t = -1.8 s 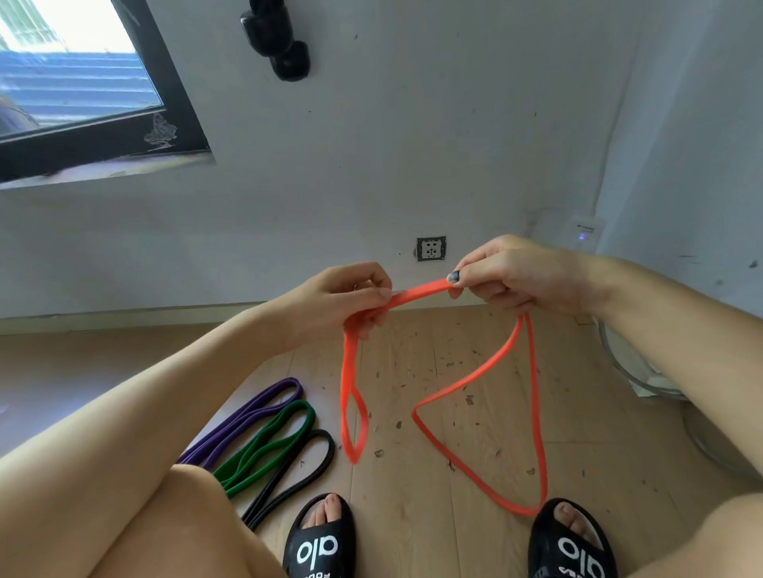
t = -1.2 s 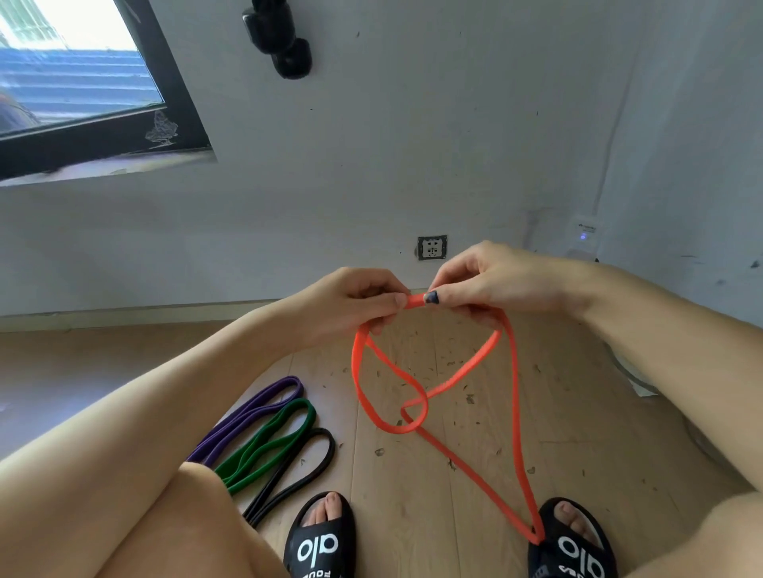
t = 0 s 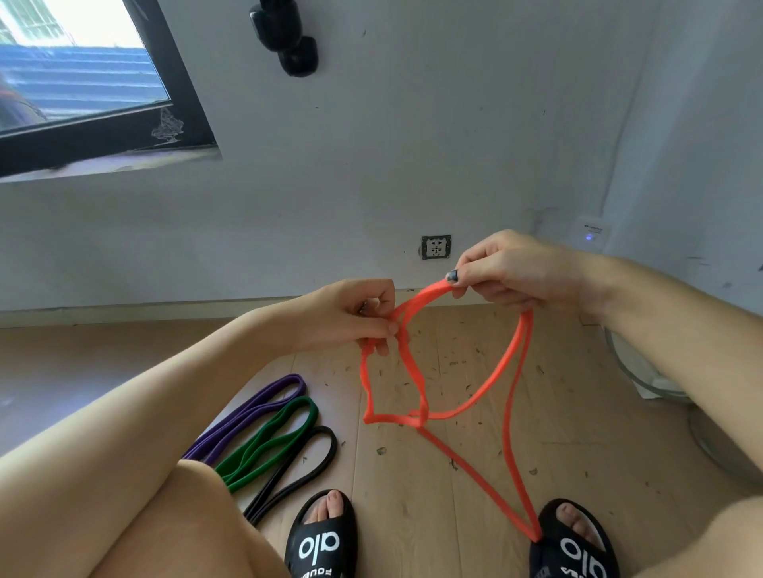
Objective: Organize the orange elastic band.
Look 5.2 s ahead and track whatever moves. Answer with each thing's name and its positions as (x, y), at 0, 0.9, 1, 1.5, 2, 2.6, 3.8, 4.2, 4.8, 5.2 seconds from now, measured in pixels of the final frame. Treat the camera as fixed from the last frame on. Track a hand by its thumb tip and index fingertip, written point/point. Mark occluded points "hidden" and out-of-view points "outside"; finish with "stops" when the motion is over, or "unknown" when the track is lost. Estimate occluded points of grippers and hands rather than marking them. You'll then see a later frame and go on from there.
orange elastic band: (435, 290) (434, 289) (430, 286) (439, 285) (439, 300) (428, 297) (420, 300) (442, 312) (426, 299) (418, 306)
left hand: (389, 330)/(372, 320) (394, 324)/(397, 324) (406, 323)/(409, 329) (403, 305)/(396, 309) (410, 319)/(388, 319) (391, 324)/(396, 314) (393, 310)/(399, 310) (403, 313)/(406, 305) (387, 328)/(378, 319) (395, 324)/(390, 316)
right hand: (449, 281)/(458, 299) (442, 279)/(449, 300) (441, 276)/(447, 295) (459, 278)/(459, 298) (430, 291)/(437, 311) (432, 283)/(449, 310) (425, 288)/(452, 313) (411, 297)/(419, 319) (435, 290)/(450, 309) (422, 295)/(434, 317)

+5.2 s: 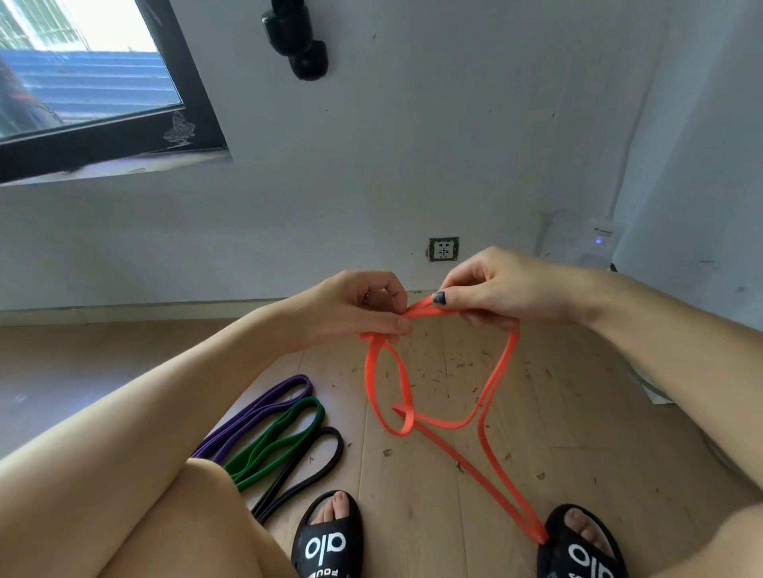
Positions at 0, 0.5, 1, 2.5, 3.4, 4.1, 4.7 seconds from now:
orange elastic band: (427, 309) (432, 311) (424, 311) (425, 312) (456, 282) (454, 287) (506, 373)
left hand: (403, 326)/(398, 318) (384, 331)/(388, 315) (388, 320)/(388, 310) (392, 336)/(395, 331) (359, 344)/(351, 343) (322, 309)/(325, 299) (376, 358)/(386, 312)
right hand: (431, 297)/(443, 319) (445, 298)/(438, 312) (436, 315)/(439, 306) (437, 316)/(441, 322) (482, 289)/(481, 295) (480, 291)/(478, 298) (456, 310)/(455, 319)

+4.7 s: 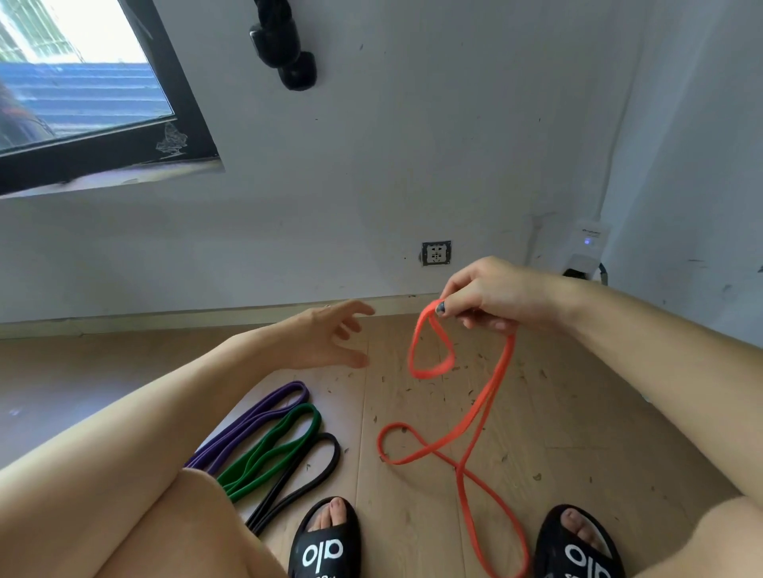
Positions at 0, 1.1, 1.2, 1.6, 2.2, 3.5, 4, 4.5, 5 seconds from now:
orange elastic band: (495, 375) (427, 304) (428, 302) (409, 299) (407, 315) (410, 295) (406, 292) (409, 290) (412, 283)
left hand: (368, 363)/(377, 317) (389, 306)/(387, 311) (371, 298)/(369, 307) (394, 311)/(392, 317) (371, 326)/(371, 313) (398, 305)/(400, 311) (364, 309)/(367, 317) (400, 312)/(396, 309) (392, 294)/(394, 292)
right hand: (445, 314)/(444, 323) (447, 330)/(440, 332) (443, 321)/(443, 325) (415, 310)/(417, 321) (426, 332)/(419, 333) (417, 301)/(406, 290) (441, 306)/(431, 304) (411, 298)/(406, 290) (409, 292)/(424, 309)

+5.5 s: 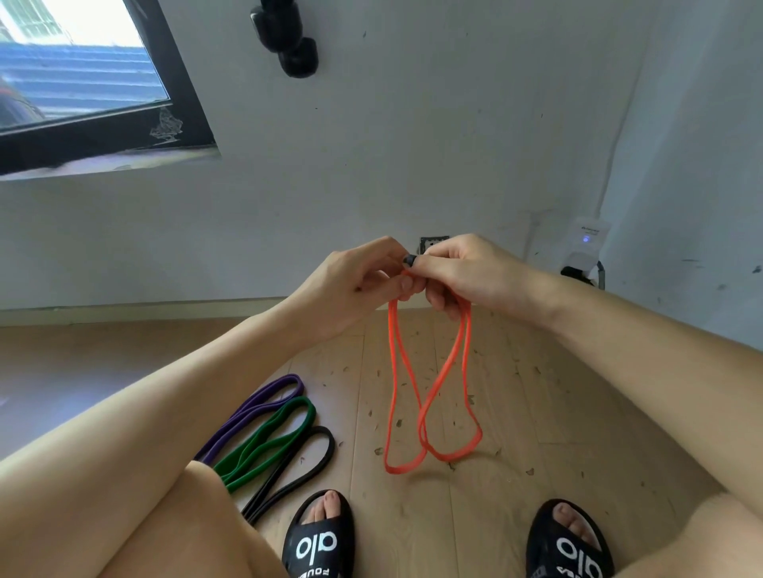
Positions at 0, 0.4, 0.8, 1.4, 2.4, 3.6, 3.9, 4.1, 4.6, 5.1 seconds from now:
orange elastic band: (408, 277) (410, 282) (399, 285) (410, 282) (398, 286) (384, 329) (380, 333) (405, 316) (417, 300) (413, 298)
left hand: (402, 282)/(404, 278) (410, 295)/(408, 291) (424, 327)/(429, 304) (441, 313)/(450, 300) (418, 296)/(418, 299) (416, 310)/(419, 318) (419, 318)/(412, 321) (408, 339)/(405, 333) (415, 333)/(417, 338) (397, 318)/(402, 329)
right hand: (402, 258)/(408, 295) (405, 266)/(421, 295) (395, 250)/(409, 280) (395, 248)/(411, 235) (445, 232)/(450, 235) (392, 244)/(409, 288) (389, 242)/(413, 281) (390, 254)/(410, 276) (426, 217)/(452, 223) (446, 280)/(467, 309)

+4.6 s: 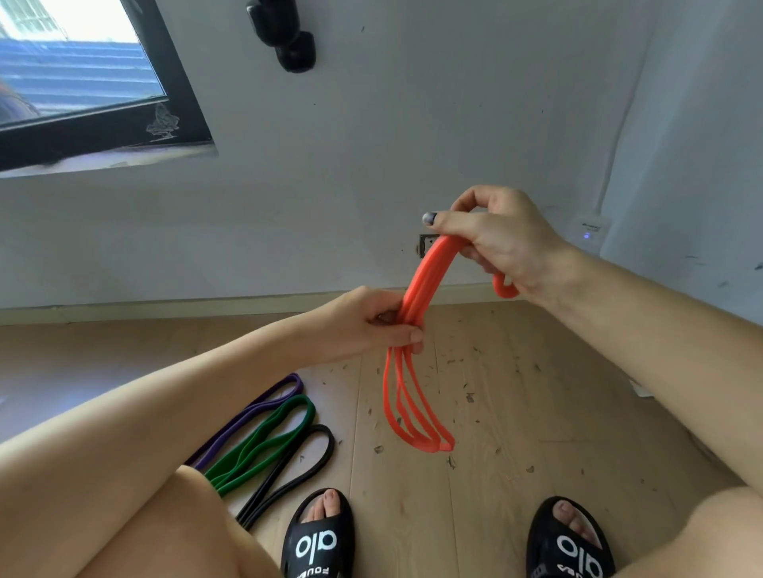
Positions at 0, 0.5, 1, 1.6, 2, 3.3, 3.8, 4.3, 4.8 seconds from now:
orange elastic band: (417, 298) (413, 296) (409, 309) (411, 290) (413, 284) (432, 274) (422, 303) (407, 302) (430, 276)
left hand: (415, 331)/(417, 336) (396, 317)/(402, 328) (404, 319)/(418, 329) (400, 327)/(414, 320) (398, 326)/(414, 310) (409, 318)/(414, 319) (412, 317)/(416, 329) (403, 318)/(401, 306) (395, 304)/(400, 301)
right hand: (426, 214)/(453, 220) (447, 277)/(468, 307) (381, 267)/(385, 296) (407, 266)/(412, 271) (418, 254)/(420, 272) (461, 226)/(463, 244) (438, 247)/(419, 292) (399, 281)/(396, 279) (424, 264)/(431, 273)

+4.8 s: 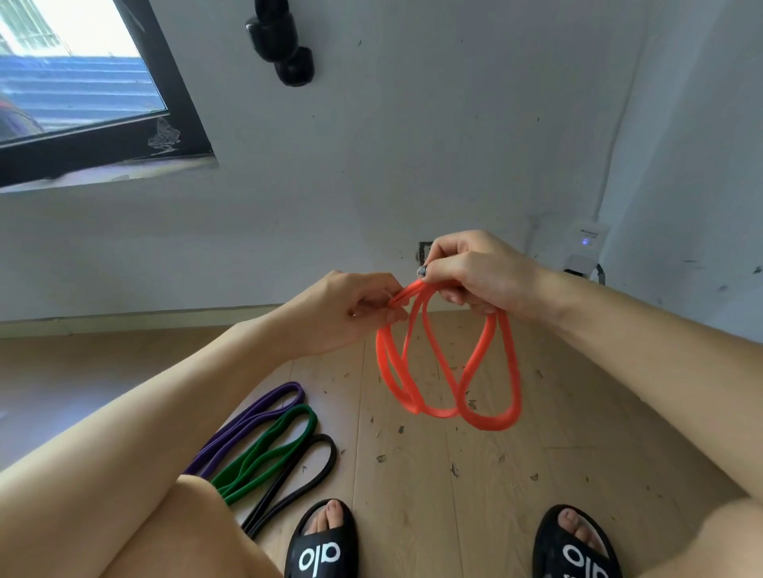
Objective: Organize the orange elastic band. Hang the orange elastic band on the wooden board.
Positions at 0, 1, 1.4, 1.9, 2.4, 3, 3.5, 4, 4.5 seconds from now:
orange elastic band: (429, 286) (429, 278) (422, 273) (426, 266) (420, 253) (404, 180) outside outside outside
left hand: (395, 314)/(400, 311) (408, 323)/(401, 324) (411, 323)/(404, 324) (426, 320)/(422, 315) (417, 286)/(425, 287) (392, 200)/(400, 213) outside outside outside
right hand: (423, 274)/(430, 283) (427, 264)/(436, 275) (418, 260)/(427, 269) (422, 251)/(431, 262) (422, 239)/(430, 249) (410, 163)/(432, 189) outside outside outside

